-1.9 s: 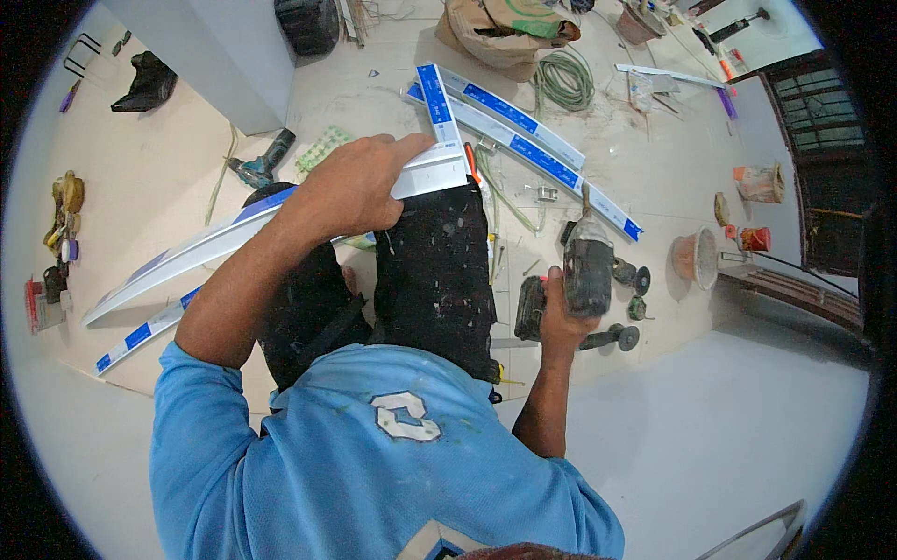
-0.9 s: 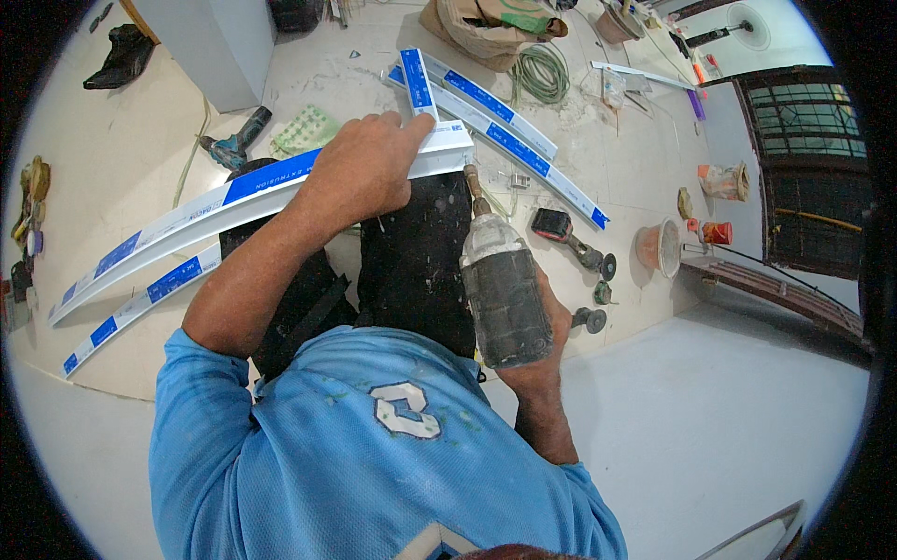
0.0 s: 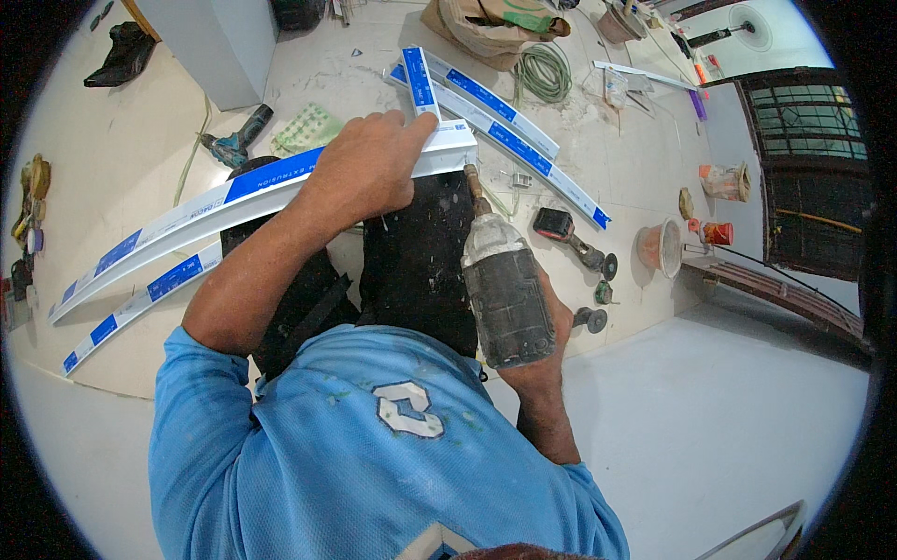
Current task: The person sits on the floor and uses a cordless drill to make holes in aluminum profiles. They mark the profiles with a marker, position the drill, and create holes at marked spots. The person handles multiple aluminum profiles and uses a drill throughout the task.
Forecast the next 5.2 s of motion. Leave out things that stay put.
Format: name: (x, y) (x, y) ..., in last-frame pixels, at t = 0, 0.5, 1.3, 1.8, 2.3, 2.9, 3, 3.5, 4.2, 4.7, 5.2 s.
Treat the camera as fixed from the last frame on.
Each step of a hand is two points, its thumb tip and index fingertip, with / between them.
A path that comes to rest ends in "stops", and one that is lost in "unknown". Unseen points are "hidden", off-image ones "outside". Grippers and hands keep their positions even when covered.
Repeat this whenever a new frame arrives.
black and silver cordless drill: (505, 287) (504, 288) (482, 291) (486, 292) (501, 286) (501, 284) (497, 281) (511, 267) (503, 270) (510, 277) (518, 289)
right hand: (469, 315)/(517, 243) (467, 315)/(513, 245) (446, 313)/(503, 243) (447, 314)/(501, 247) (471, 313)/(503, 255) (472, 311)/(512, 234) (475, 309)/(511, 231) (478, 287)/(543, 215) (468, 288)/(532, 220) (471, 286)/(546, 213) (482, 308)/(536, 247)

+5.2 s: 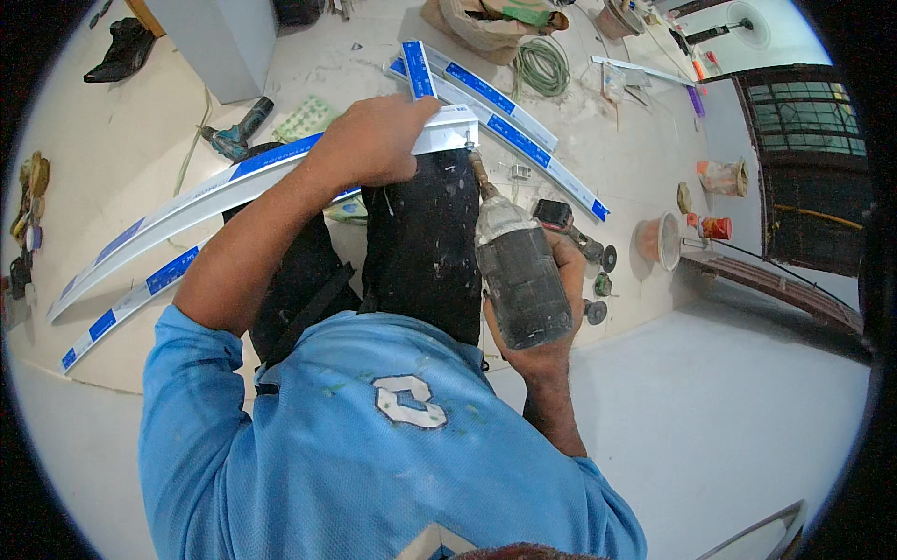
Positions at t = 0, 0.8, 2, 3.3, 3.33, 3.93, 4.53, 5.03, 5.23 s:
long white aluminum profile with blue film: (241, 183) (257, 169) (307, 191) (195, 204) (195, 202) (184, 203) stops
black and silver cordless drill: (520, 272) (558, 272) (571, 284) (505, 299) (503, 297) (486, 267) stops
short drill bit: (469, 146) (516, 147) (478, 174) (453, 166) (452, 164) (441, 141) stops
left hand: (401, 155)/(424, 110) (465, 185)/(479, 181) (478, 177)/(473, 175) (378, 171)/(408, 119) (378, 169)/(405, 119) stops
right hand: (485, 291)/(537, 229) (513, 293)/(569, 244) (529, 304)/(545, 266) (470, 318)/(518, 240) (465, 315)/(515, 237) (455, 288)/(504, 207) stops

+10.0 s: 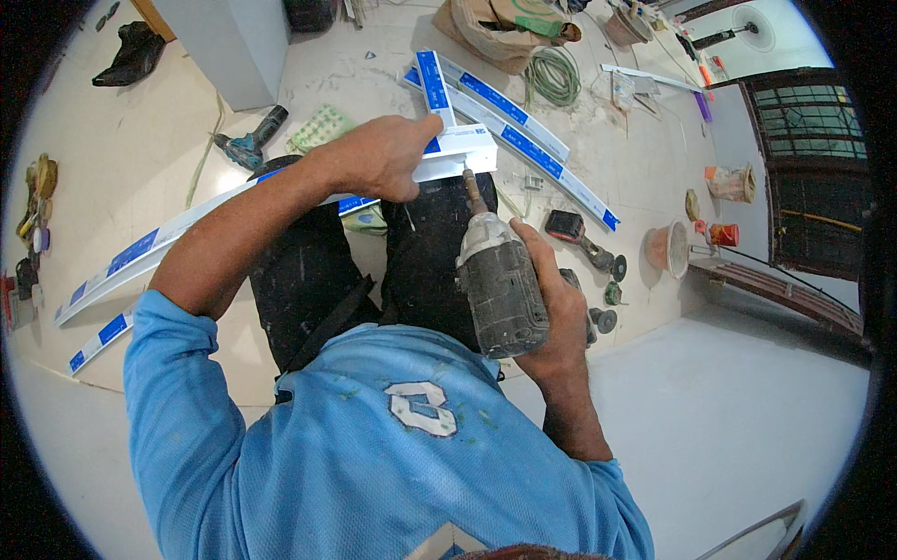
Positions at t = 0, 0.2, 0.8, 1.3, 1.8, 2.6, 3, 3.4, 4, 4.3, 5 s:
long white aluminum profile with blue film: (213, 209) (211, 209) (215, 213) (214, 209) (206, 216) (401, 178) (399, 173) (396, 175) (377, 178) (380, 174) (384, 174)
black and silver cordless drill: (502, 283) (500, 282) (503, 270) (506, 269) (517, 292) (480, 287) (456, 293) stops
short drill bit: (465, 165) (464, 164) hidden hidden (476, 169) (520, 249) (502, 254) (501, 251) hidden hidden hidden
left hand: (409, 181)/(421, 140) (409, 181)/(422, 139) (410, 183)/(422, 142) (410, 182)/(422, 140) (402, 183)/(424, 136) (388, 213)/(424, 137) (388, 220)/(422, 128) (384, 216)/(422, 127) (363, 209)/(398, 130) (366, 207)/(400, 131) (372, 209)/(404, 131)
right hand: (480, 294)/(517, 220) (481, 295)/(517, 221) (483, 288)/(535, 205) (484, 280)/(541, 204) (491, 303)/(557, 230) (490, 300)/(509, 274) (470, 295)/(483, 285) (501, 244)/(499, 257) (505, 245)/(510, 252) (499, 250)/(498, 256) (499, 256)/(501, 259)

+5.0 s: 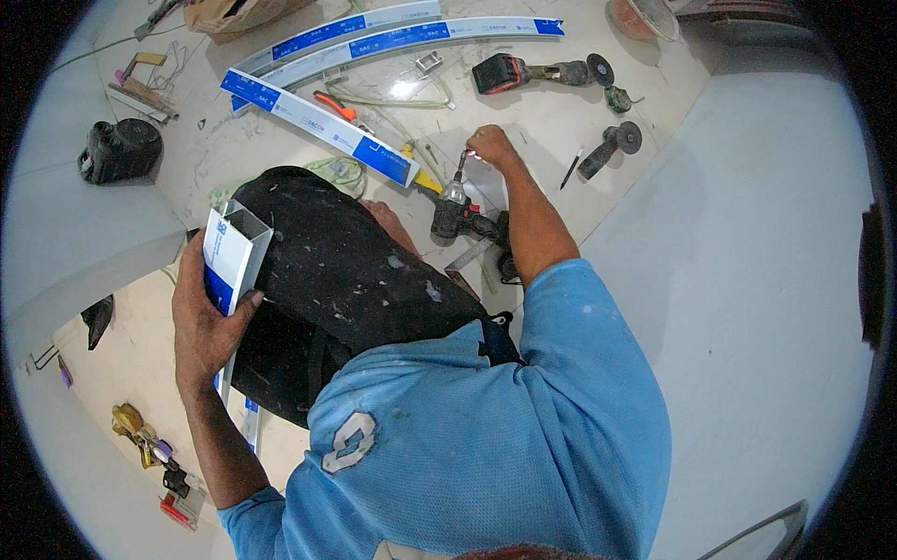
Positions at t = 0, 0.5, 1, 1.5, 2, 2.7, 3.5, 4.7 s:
long white aluminum profile with blue film: (231, 272) (232, 270) (206, 279) (63, 333) hidden hidden hidden hidden
black and silver cordless drill: (455, 216) (455, 216) (468, 210) (448, 118) (298, 352) (258, 406) (253, 385) (275, 465)
long gold drill bit: (468, 141) (469, 135) (462, 153) (287, 23) hidden hidden hidden hidden
left hand: (253, 300)/(207, 229) (252, 300)/(208, 227) (234, 302)/(195, 228) (99, 366)/(52, 309) unknown
right hand: (466, 149)/(472, 149) (459, 152)/(473, 155) (471, 220)/(474, 202) (407, 156)/(417, 124) (235, 413)/(154, 342) (216, 459)/(119, 440) (213, 429)/(115, 385) (247, 491)/(146, 476)

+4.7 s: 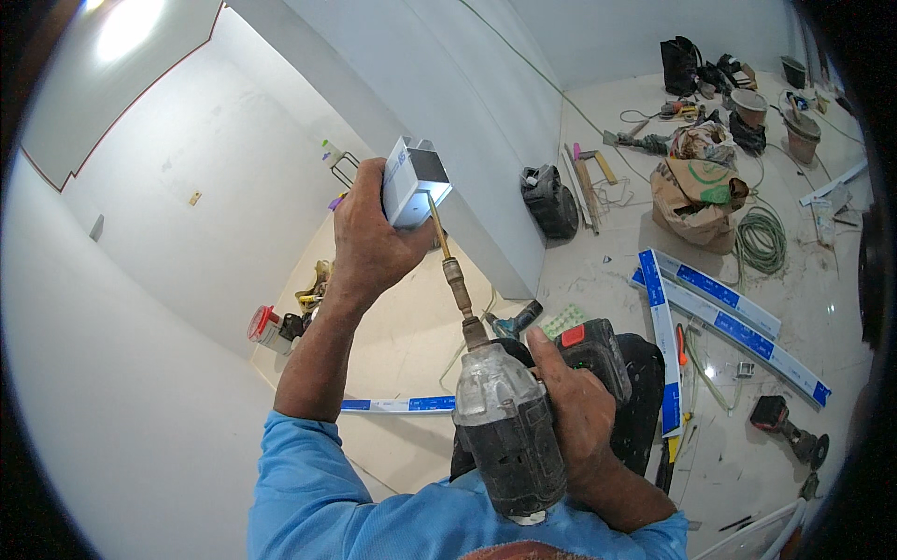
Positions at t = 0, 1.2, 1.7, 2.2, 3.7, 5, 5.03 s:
long white aluminum profile with blue film: (411, 188) (387, 202) (390, 209) (394, 213) (420, 220) (453, 210) (453, 210)
black and silver cordless drill: (512, 423) (490, 435) (495, 431) (497, 427) (499, 410) (519, 383) (520, 384)
long gold drill bit: (437, 224) (410, 230) (411, 227) (410, 216) (436, 219) (468, 206) (467, 207)
left hand: (427, 215)/(399, 176) (405, 229)/(380, 187) (405, 237)/(382, 191) (408, 236)/(386, 193) (435, 249)/(410, 205) (466, 236)/(439, 198) (466, 236)/(438, 199)
right hand: (508, 405)/(542, 332) (493, 415)/(518, 338) (487, 417)/(520, 334) (482, 412)/(518, 339) (495, 389)/(534, 314) (496, 370)/(563, 292) (496, 373)/(565, 293)

